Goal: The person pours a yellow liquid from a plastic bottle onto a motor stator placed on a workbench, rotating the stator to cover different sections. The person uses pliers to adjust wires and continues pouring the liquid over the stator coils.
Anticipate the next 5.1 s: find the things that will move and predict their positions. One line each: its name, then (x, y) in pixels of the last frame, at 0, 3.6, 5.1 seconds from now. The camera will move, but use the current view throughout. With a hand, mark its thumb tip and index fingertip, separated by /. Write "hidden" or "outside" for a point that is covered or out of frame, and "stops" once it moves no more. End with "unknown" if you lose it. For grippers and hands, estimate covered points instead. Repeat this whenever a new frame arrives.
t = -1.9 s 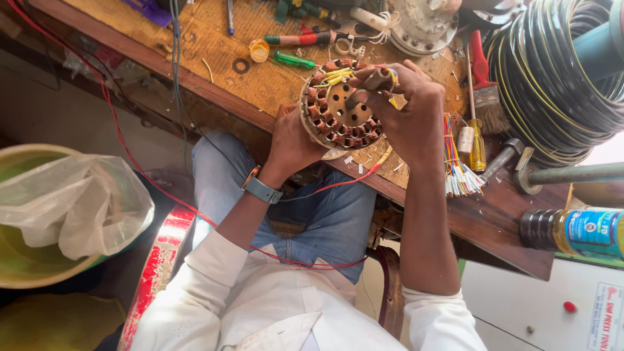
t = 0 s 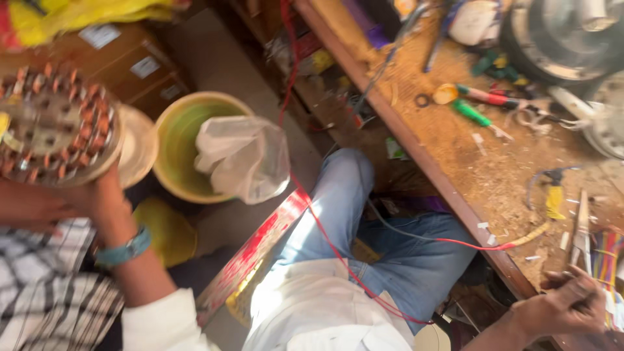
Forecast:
left hand: (64, 145)/(54, 115) (406, 66)/(407, 21) outside
right hand: (595, 283)/(570, 276) (522, 256)/(523, 260) (516, 260)/(511, 261)

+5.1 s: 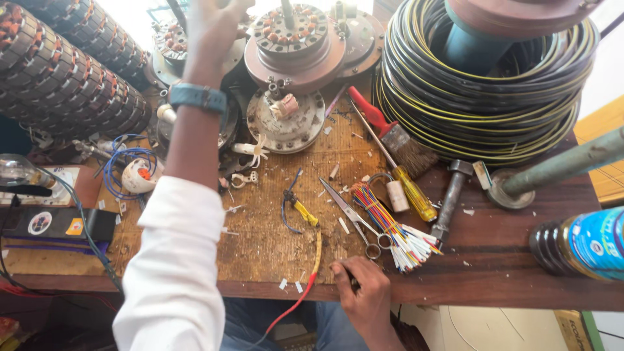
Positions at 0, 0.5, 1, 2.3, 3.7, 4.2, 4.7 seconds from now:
copper-wound stator with dark rim and shaft: (291, 30) (267, 97) (239, 176) (267, 218) (262, 224) (281, 238) (282, 235)
right hand: (337, 265)/(340, 265) (344, 258)/(347, 258) (350, 255)/(350, 256) (244, 256)/(252, 222) (274, 270)/(261, 249) (288, 266)/(269, 260) (287, 259)/(271, 255)

